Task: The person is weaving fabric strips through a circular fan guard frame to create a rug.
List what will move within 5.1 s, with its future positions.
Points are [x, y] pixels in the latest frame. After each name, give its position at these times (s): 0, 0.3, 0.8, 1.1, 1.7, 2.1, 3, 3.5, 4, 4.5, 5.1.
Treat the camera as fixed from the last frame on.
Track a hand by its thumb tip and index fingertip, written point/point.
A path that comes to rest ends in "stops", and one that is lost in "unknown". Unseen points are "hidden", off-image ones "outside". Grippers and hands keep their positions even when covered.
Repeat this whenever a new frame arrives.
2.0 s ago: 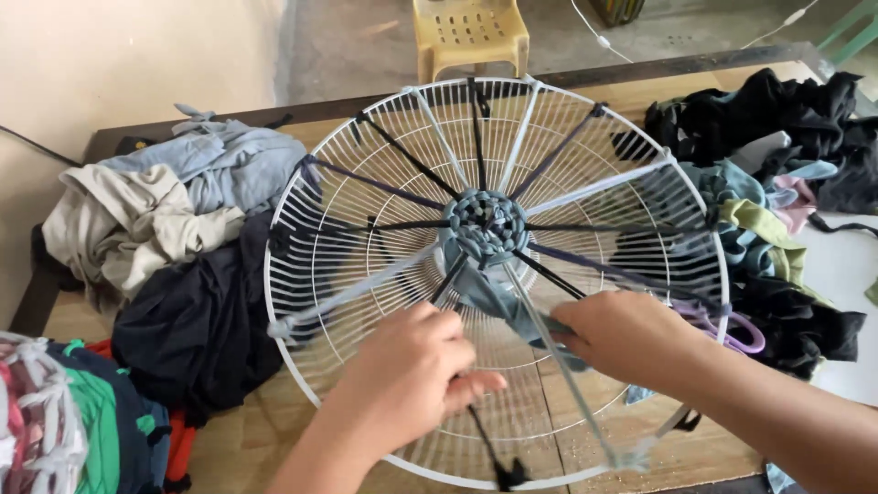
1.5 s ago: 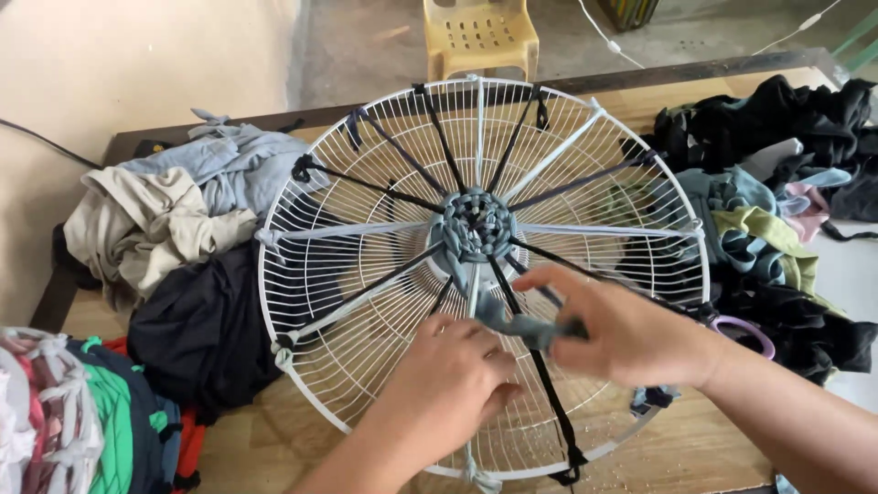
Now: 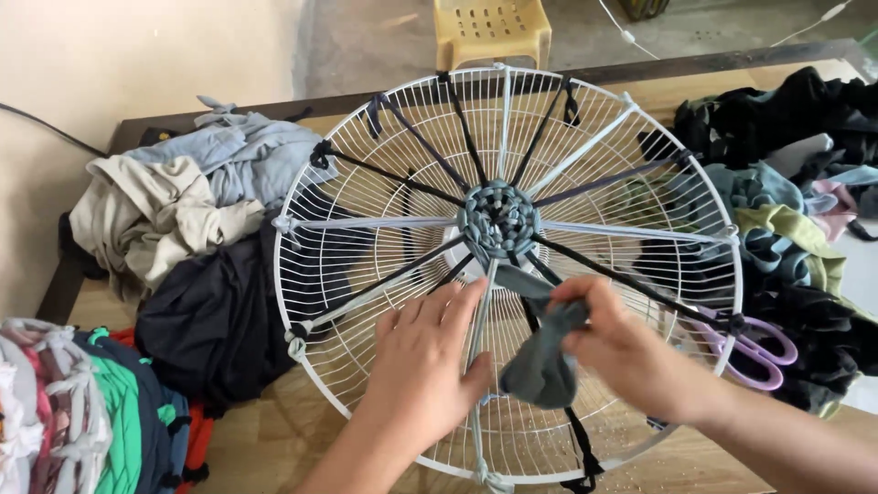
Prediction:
white wire fan guard loom with fabric spokes: [501, 244] [495, 246] [498, 245] [512, 239] [501, 246] [505, 238] [511, 246] [511, 253] [509, 233] [514, 225] [516, 228]
blue-gray fabric strip: [545, 343] [550, 349] [516, 318] [592, 308] [599, 274] [536, 317] [585, 328] stops
left hand: [482, 359]/[475, 280] [492, 383]/[512, 324] [583, 453]/[540, 404] [584, 471]/[620, 433] outside/[541, 432] [506, 394]/[463, 358] [395, 355]/[391, 356] [514, 462]/[488, 471] [472, 462]/[462, 440] [504, 443]/[478, 444] [501, 464]/[488, 464]
right hand: [573, 334]/[563, 302] [602, 350]/[568, 312] [561, 386]/[537, 313] [642, 310]/[613, 283] [635, 282]/[601, 254] [579, 341]/[561, 331] [597, 288]/[586, 271] [534, 368]/[520, 344] [523, 478]/[520, 451] [516, 423]/[514, 403] [519, 415]/[523, 402]

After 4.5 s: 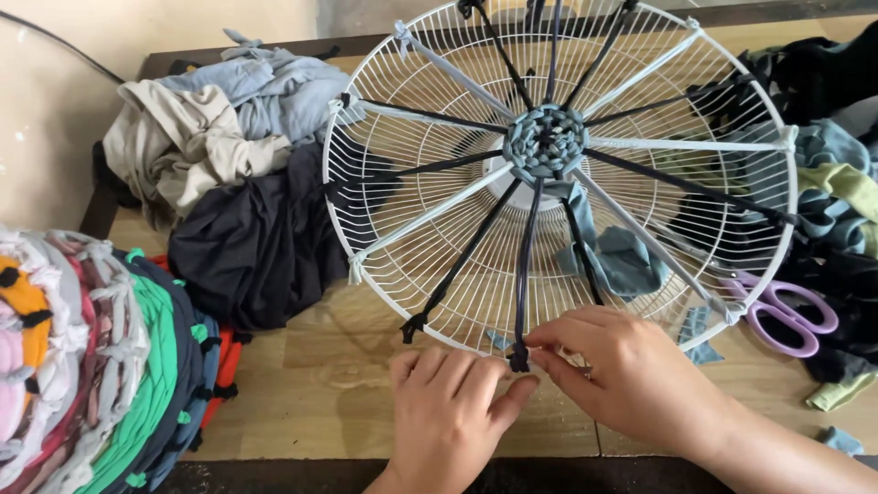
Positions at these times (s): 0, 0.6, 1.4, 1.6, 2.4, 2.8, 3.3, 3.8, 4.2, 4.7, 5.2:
white wire fan guard loom with fabric spokes: [551, 162] [553, 165] [542, 166] [543, 160] [540, 159] [539, 158] [538, 161] [524, 163] [536, 166] [538, 169] [563, 174]
blue-gray fabric strip: [612, 255] [612, 255] [612, 255] [612, 255] [612, 255] [612, 255] [612, 255] [612, 255] [612, 255] [588, 273] [523, 279]
left hand: [526, 380]/[500, 377] [521, 400]/[509, 397] [532, 383]/[518, 384] [542, 400]/[529, 399] [517, 373]/[523, 375] [534, 369]/[534, 363] [535, 374]/[535, 369] outside [541, 432]/[499, 434] [540, 399]/[508, 374] [523, 351]/[508, 350]
right hand: [540, 360]/[538, 342] [542, 353]/[548, 340] [544, 379]/[546, 361] [567, 380]/[529, 339] [567, 383]/[556, 370] [568, 366]/[558, 345] [565, 366]/[562, 352] [575, 382]/[523, 364] [553, 392]/[518, 358] [619, 284]/[596, 267] [540, 335]/[503, 303]

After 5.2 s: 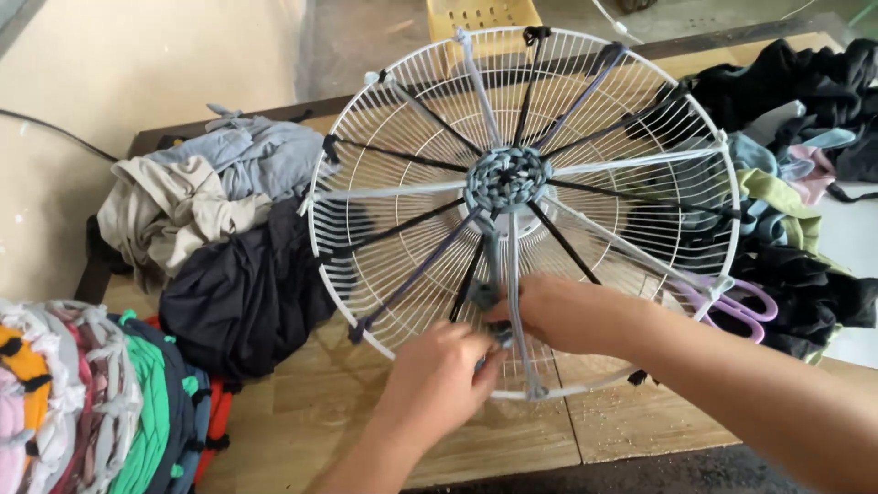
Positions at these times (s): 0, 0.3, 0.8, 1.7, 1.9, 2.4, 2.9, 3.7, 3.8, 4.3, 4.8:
white wire fan guard loom with fabric spokes: [516, 199] [517, 196] [507, 215] [510, 197] [508, 195] [504, 208] [509, 213] [494, 209] stops
blue-gray fabric strip: [491, 295] [576, 215] [576, 239] [530, 292] [528, 294] [620, 219] [525, 319] [610, 207] [575, 196] [494, 253] [503, 267]
left hand: [499, 361]/[486, 361] [498, 359]/[486, 354] [460, 331]/[443, 316] [542, 360]/[522, 341] [541, 363]/[536, 328] [486, 358]/[490, 310] [499, 361]/[499, 305] [360, 311]/[392, 265] [396, 312]/[406, 273] [542, 348]/[514, 309] [499, 350]/[536, 311]
right hand: [514, 345]/[480, 320] [609, 198]/[599, 191] [615, 241]/[607, 222] [628, 322]/[598, 311] [556, 335]/[542, 297] [721, 115]/[690, 127] [535, 303]/[531, 299] [587, 185]/[585, 182] [584, 154]/[575, 169] [535, 314]/[514, 272] [539, 322]/[541, 305]

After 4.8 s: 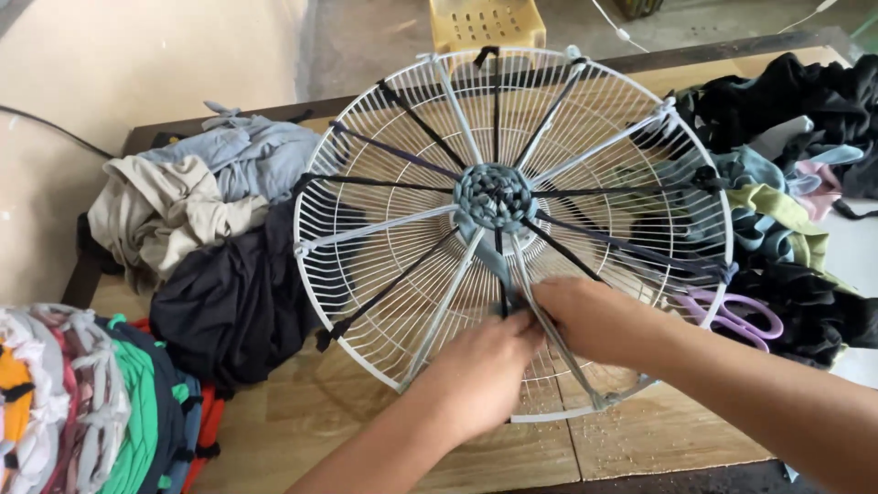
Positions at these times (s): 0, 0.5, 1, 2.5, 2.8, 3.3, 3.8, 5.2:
white wire fan guard loom with fabric spokes: [501, 220] [489, 207] [498, 206] [492, 216] [491, 223] [483, 225] [481, 228] [500, 237]
blue-gray fabric strip: [503, 281] [566, 246] [542, 217] [541, 269] [518, 230] [507, 322] [589, 267] [511, 329]
left hand: [496, 366]/[535, 326] [479, 296]/[469, 262] [453, 295]/[451, 260] [461, 339]/[462, 280] [444, 306]/[425, 291] [514, 369]/[497, 330] [438, 338]/[468, 312] [497, 383]/[491, 330]
right hand: [538, 337]/[540, 318] [586, 222]/[578, 229] [561, 229]/[571, 223] [553, 276]/[544, 261] [547, 259]/[538, 254] [520, 358]/[508, 293] [647, 221]/[624, 205] [548, 307]/[539, 298]

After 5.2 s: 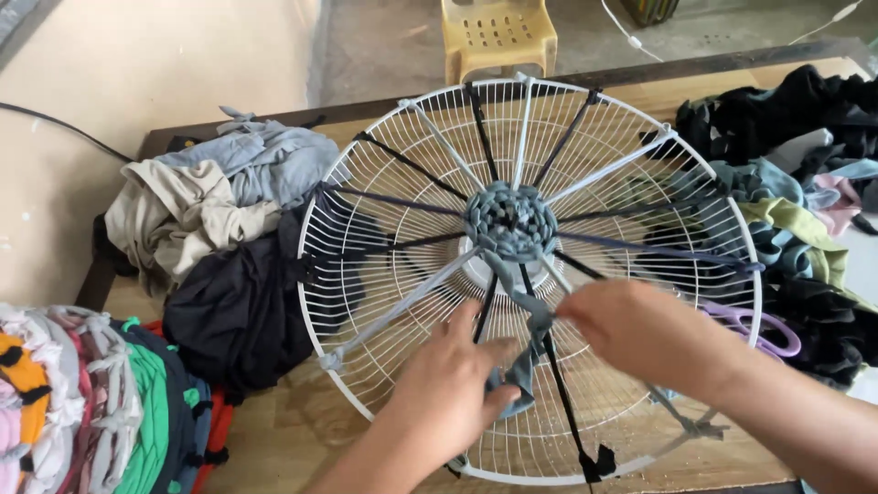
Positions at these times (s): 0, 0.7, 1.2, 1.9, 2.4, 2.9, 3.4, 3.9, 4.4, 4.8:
white wire fan guard loom with fabric spokes: [517, 250] [503, 241] [511, 241] [507, 243] [510, 249] [500, 248] [494, 247] [514, 243] [513, 260] [511, 260]
blue-gray fabric strip: [527, 343] [632, 194] [550, 276] [531, 318] [587, 282] [569, 273] [528, 331] [566, 290] [601, 273] [537, 326]
left hand: [513, 398]/[507, 344] [442, 342]/[441, 313] [456, 338]/[470, 301] [527, 391]/[527, 384] [584, 444]/[522, 434] [546, 392]/[515, 373] [558, 417]/[530, 362] [485, 390]/[546, 352] [404, 360]/[447, 313] [550, 412]/[541, 367]
right hand: [565, 322]/[555, 311] [693, 160]/[638, 166] [571, 353]/[581, 347] [560, 353]/[558, 344] [613, 301]/[608, 268] [561, 309]/[551, 277] [594, 310]/[580, 294] [600, 302]/[583, 289] [625, 243]/[625, 250] [568, 403]/[572, 406]

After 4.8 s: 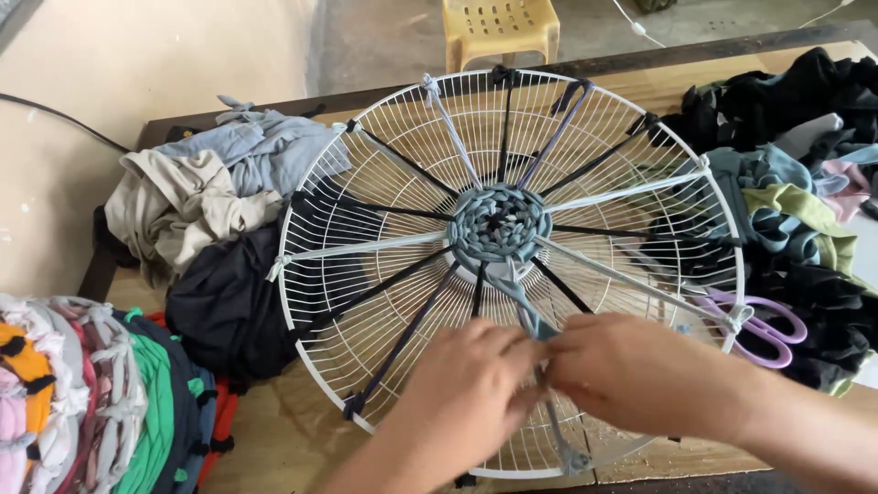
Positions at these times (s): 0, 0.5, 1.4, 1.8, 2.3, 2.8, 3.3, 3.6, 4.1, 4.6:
blue-gray fabric strip: [530, 313] [528, 299] [559, 290] [506, 306] [501, 299] [579, 298] [493, 265] [547, 245] [538, 255] [523, 351]
left hand: [542, 399]/[534, 355] [589, 427]/[574, 355] [449, 337]/[485, 297] [523, 367]/[508, 334] [521, 405]/[553, 363] [450, 369]/[469, 349] [513, 407]/[541, 343] [496, 405]/[523, 341] [431, 351]/[460, 292] [540, 411]/[520, 359]
right hand: [560, 390]/[565, 393] [570, 348]/[570, 340] [576, 289]/[557, 287] [537, 341]/[529, 326] [540, 369]/[537, 336] [674, 273]/[624, 293] [514, 279]/[522, 267] [542, 246]/[535, 232] [539, 264]/[549, 249] [579, 303]/[575, 293]

